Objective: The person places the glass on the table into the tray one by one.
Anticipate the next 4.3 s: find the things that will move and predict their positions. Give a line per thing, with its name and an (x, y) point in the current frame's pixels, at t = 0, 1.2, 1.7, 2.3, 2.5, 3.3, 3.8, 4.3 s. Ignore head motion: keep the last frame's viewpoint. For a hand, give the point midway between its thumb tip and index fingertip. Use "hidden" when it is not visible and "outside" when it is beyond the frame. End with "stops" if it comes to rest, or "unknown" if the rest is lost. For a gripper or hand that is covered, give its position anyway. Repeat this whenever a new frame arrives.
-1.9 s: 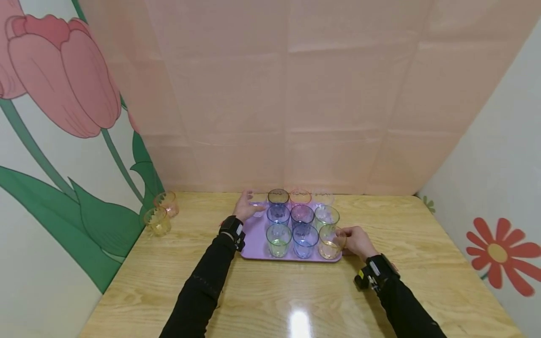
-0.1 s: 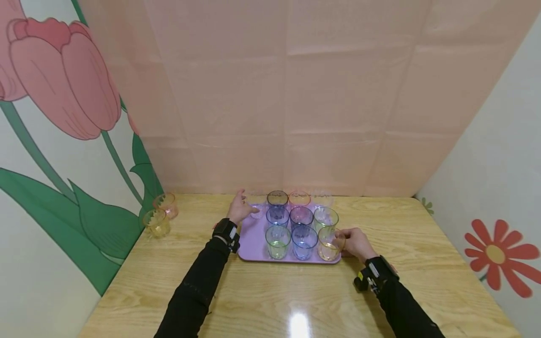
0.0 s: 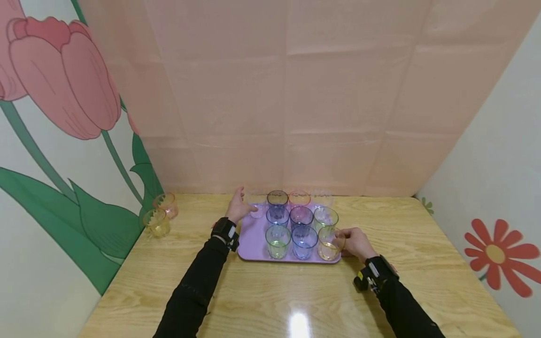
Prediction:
left hand: (264, 198) (224, 197) (203, 201) (176, 209) (171, 213) (170, 219) (170, 218) (174, 214)

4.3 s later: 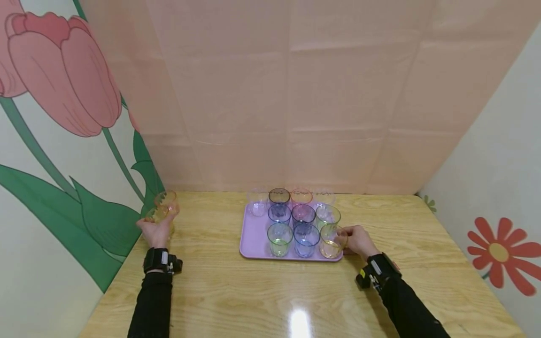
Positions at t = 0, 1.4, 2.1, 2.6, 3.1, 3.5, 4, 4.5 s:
yellow glass: (158, 219) (189, 209) (210, 209) (231, 212) (240, 214) (249, 217) (255, 218) (255, 218)
left hand: (176, 213) (208, 202) (229, 203) (250, 209) (257, 211) (266, 214) (271, 217) (271, 216)

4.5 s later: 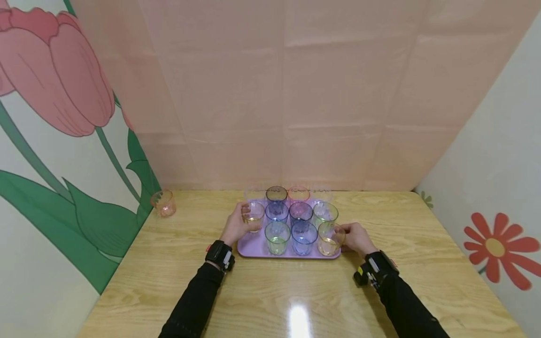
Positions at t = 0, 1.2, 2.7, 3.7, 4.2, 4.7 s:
left hand: (269, 215) (268, 215) (199, 207) (175, 201) (177, 201) (175, 195)

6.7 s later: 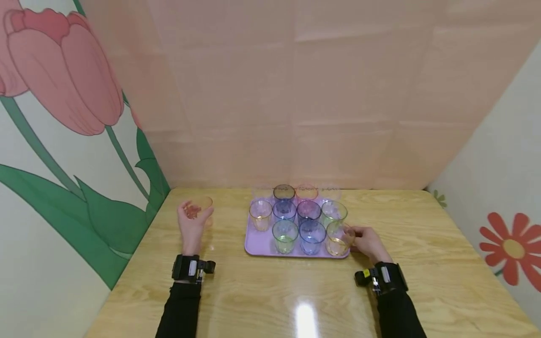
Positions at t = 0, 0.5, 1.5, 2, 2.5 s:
peach-pink glass: (201, 210) (216, 213) (237, 219) (249, 227) (255, 231)
left hand: (216, 204) (232, 205) (256, 216) (267, 225) (273, 232)

